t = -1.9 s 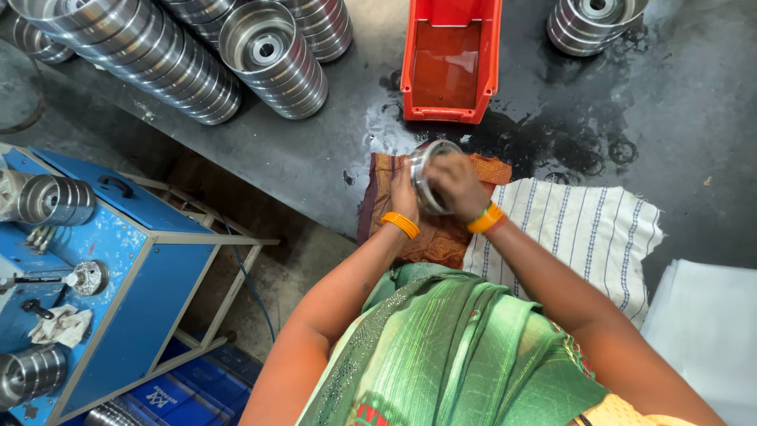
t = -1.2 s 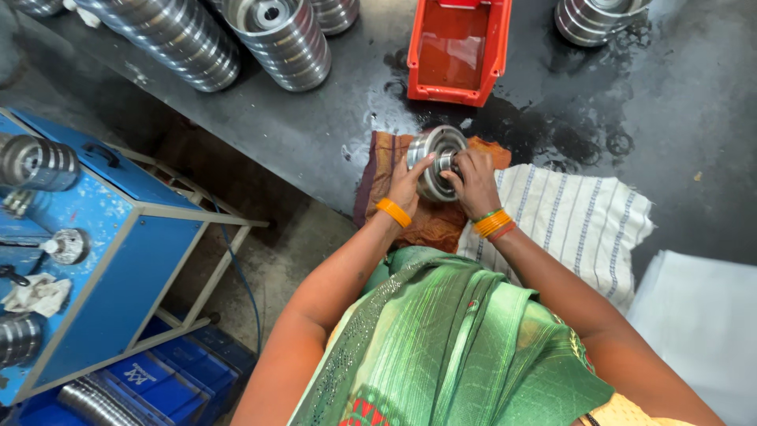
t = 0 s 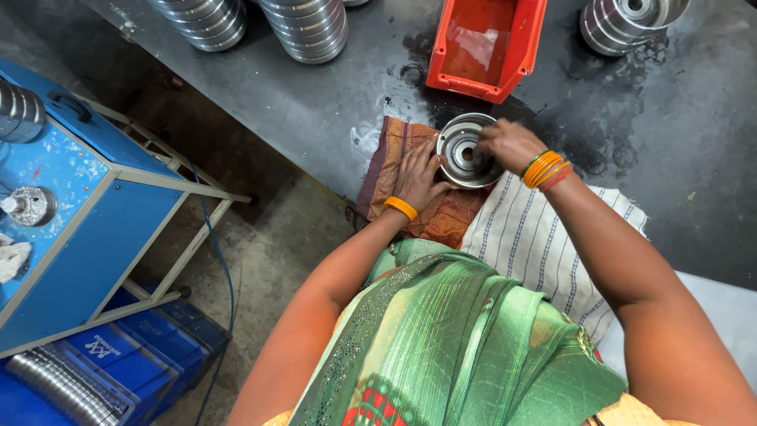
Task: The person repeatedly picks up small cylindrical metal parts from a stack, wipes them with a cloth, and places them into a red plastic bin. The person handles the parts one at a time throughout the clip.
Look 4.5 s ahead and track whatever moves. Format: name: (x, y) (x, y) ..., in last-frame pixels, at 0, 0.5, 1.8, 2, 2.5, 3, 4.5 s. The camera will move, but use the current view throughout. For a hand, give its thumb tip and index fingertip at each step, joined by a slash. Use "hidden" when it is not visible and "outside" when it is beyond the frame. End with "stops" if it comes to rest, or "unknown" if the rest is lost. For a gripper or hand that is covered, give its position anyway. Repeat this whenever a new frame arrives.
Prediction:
round steel cup-shaped part: (471, 150) (472, 151) (691, 31) outside outside stops
round steel cup-shaped part: outside outside outside outside (382, 9) (472, 162) (439, 153)
small dark grey rag: (484, 151) hidden hidden hidden (683, 51) hidden (452, 118)
left hand: (449, 186)/(442, 160) (449, 189)/(441, 163) (312, 51)/outside (307, 44)/(286, 19) (384, 64)/(371, 54) (452, 142)/(460, 154) (411, 128)/(422, 129)
right hand: (491, 151)/(478, 147) (467, 177)/(471, 174) (640, 82)/(657, 54) (646, 42)/(658, 9) (670, 37)/(680, 36) (463, 144)/(466, 137) (448, 122)/(446, 111)

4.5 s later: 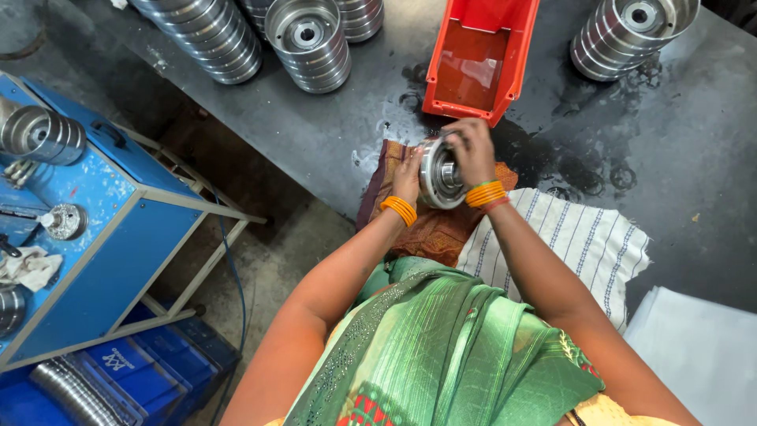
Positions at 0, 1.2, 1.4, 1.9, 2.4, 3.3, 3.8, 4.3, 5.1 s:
round steel cup-shaped part: (442, 173) (459, 162) (461, 163) (465, 162) (468, 161) (473, 162) (679, 14) outside hidden
round steel cup-shaped part: (304, 28) (304, 28) (304, 28) (304, 28) (304, 28) (304, 28) (304, 28) (308, 54) (469, 198)
small dark grey rag: (453, 140) (493, 156) (458, 160) (445, 171) hidden hidden hidden (676, 21) hidden
left hand: (416, 151)/(426, 150) (459, 201)/(463, 184) (453, 201)/(432, 169) (454, 200)/(438, 164) (460, 197)/(443, 173) (452, 194)/(441, 158) (327, 95)/(296, 55) (337, 89)/(321, 73) (432, 200)/(441, 197)
right hand: (450, 143)/(447, 134) (490, 160)/(490, 149) (454, 170)/(454, 157) (442, 164)/(445, 155) (493, 159)/(481, 160) (475, 205)/(466, 190) (634, 66)/(653, 45) (655, 26)/(676, 10) (492, 155)/(478, 160)

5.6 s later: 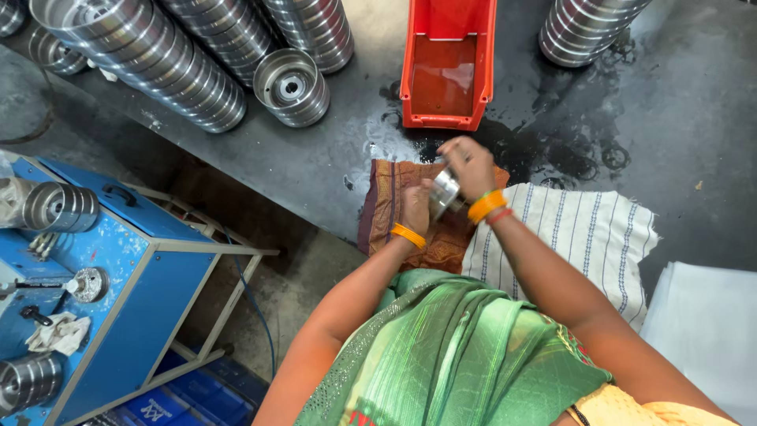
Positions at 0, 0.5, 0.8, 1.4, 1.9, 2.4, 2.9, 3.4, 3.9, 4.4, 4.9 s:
round steel cup-shaped part: (445, 192) (428, 171) (438, 180) (437, 173) (444, 172) (447, 171) (452, 168) (528, 115) outside outside outside
round steel cup-shaped part: (287, 83) (287, 83) (287, 83) (287, 83) (287, 83) (287, 83) (287, 83) (287, 83) (287, 83) (293, 105) (398, 167)
small dark grey rag: hidden hidden (453, 136) (471, 192) (450, 163) (449, 166) hidden hidden hidden (433, 81) (460, 98)
left hand: (426, 181)/(439, 194) (392, 162)/(410, 157) (413, 161)/(425, 160) (437, 160)/(435, 157) (438, 212)/(423, 184) (440, 207)/(422, 183) (442, 205)/(424, 182) (383, 205)/(366, 179) (304, 136)/(282, 105) (321, 125)/(304, 112) (374, 147)/(394, 149)
right hand: (450, 149)/(446, 152) (428, 211)/(422, 202) (449, 135)/(448, 131) (456, 182)/(457, 181) (449, 172)/(447, 158) (447, 166)/(441, 159) (463, 204)/(465, 191) (531, 150)/(529, 127) (612, 8)/outside (435, 87)/(431, 76) (446, 102)/(449, 87)

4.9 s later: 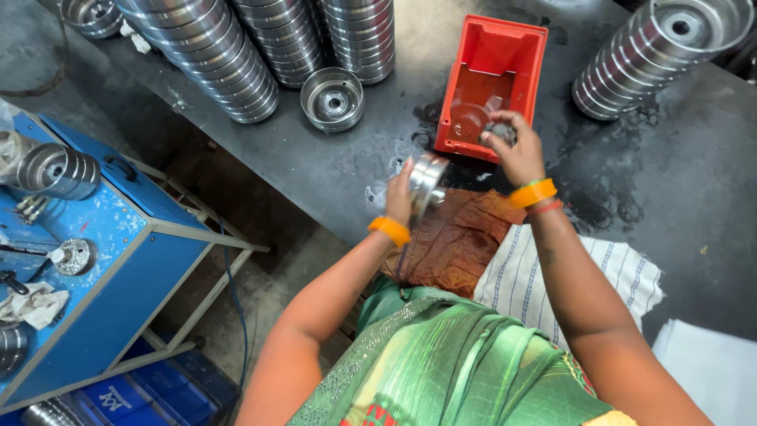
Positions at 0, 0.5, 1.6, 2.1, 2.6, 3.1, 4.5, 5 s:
round steel cup-shaped part: (426, 187) (461, 208) (462, 189) (449, 192) (462, 187) (460, 193) (574, 162) (592, 136)
round steel cup-shaped part: (332, 99) (332, 99) (332, 99) (332, 99) (332, 99) (332, 99) (332, 99) (343, 123)
small dark grey rag: (502, 133) hidden hidden (477, 189) (512, 208) (449, 198) hidden (582, 188)
left hand: (405, 163)/(423, 168) (423, 205)/(432, 213) (439, 158)/(453, 168) (417, 167)/(423, 168) (472, 218)/(467, 198) (452, 231)/(435, 201) (350, 129)/(329, 101) (352, 119)/(339, 122)
right hand: (487, 134)/(492, 120) (477, 168)/(472, 174) (452, 205)/(449, 196) (469, 194)/(474, 188) (514, 188)/(507, 185) (456, 206)/(448, 194) (550, 196)/(555, 182) (583, 181)/(581, 174)

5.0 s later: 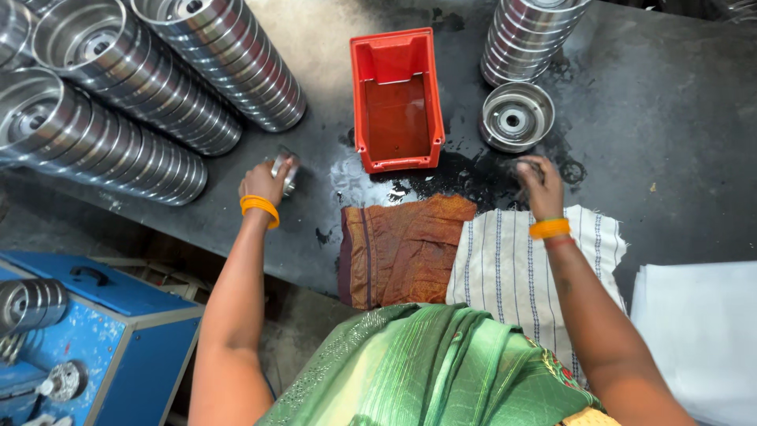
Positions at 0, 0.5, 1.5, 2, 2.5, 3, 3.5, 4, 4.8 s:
round steel cup-shaped part: (282, 173) (417, 237) (392, 219) (408, 219) (402, 218) (407, 226) (404, 225) (407, 230) (542, 119)
small dark grey rag: (524, 173) hidden hidden (418, 178) (435, 226) (417, 215) hidden hidden hidden
left hand: (289, 166)/(280, 171) (406, 221)/(413, 221) (352, 210)/(361, 201) (393, 189)/(400, 193) (392, 187)/(399, 190) (420, 251)/(404, 229) (418, 246)/(395, 220) (415, 246)/(395, 218) outside
right hand: (523, 166)/(519, 158) (408, 217)/(414, 210) (430, 213)/(421, 206) (422, 170)/(421, 164) (421, 219)/(419, 212) (421, 216)/(413, 207) (411, 213)/(394, 211) (435, 248)/(423, 235) (528, 136)/(529, 118)

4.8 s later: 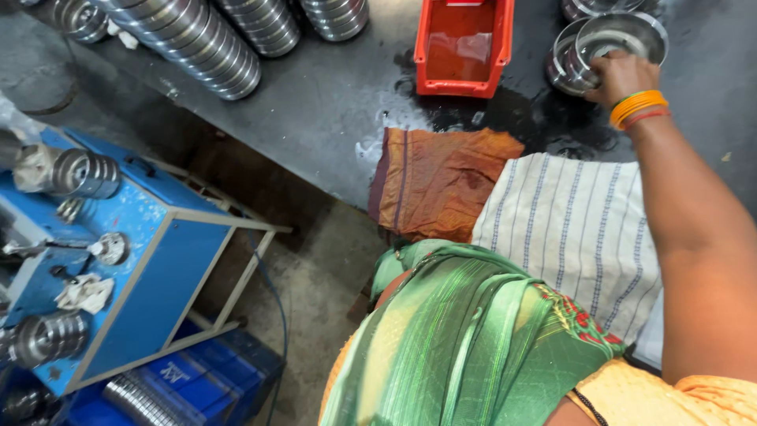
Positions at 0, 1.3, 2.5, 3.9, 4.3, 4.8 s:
round steel cup-shaped part: (619, 50) (569, 48) stops
round steel cup-shaped part: hidden outside (441, 174) (431, 145) (438, 138) (443, 143)
small dark grey rag: hidden (599, 166) (449, 130) (462, 161) (466, 130) (452, 149)
left hand: (300, 391)/(292, 366) outside (422, 155)/(435, 166) (435, 142)/(429, 130) (439, 175)/(439, 159) (437, 183)/(419, 163)
right hand: (587, 94)/(593, 73) (611, 153)/(609, 135) (443, 131)/(442, 126) (465, 140)/(459, 143) (469, 131)/(466, 122) (455, 148)/(443, 144)

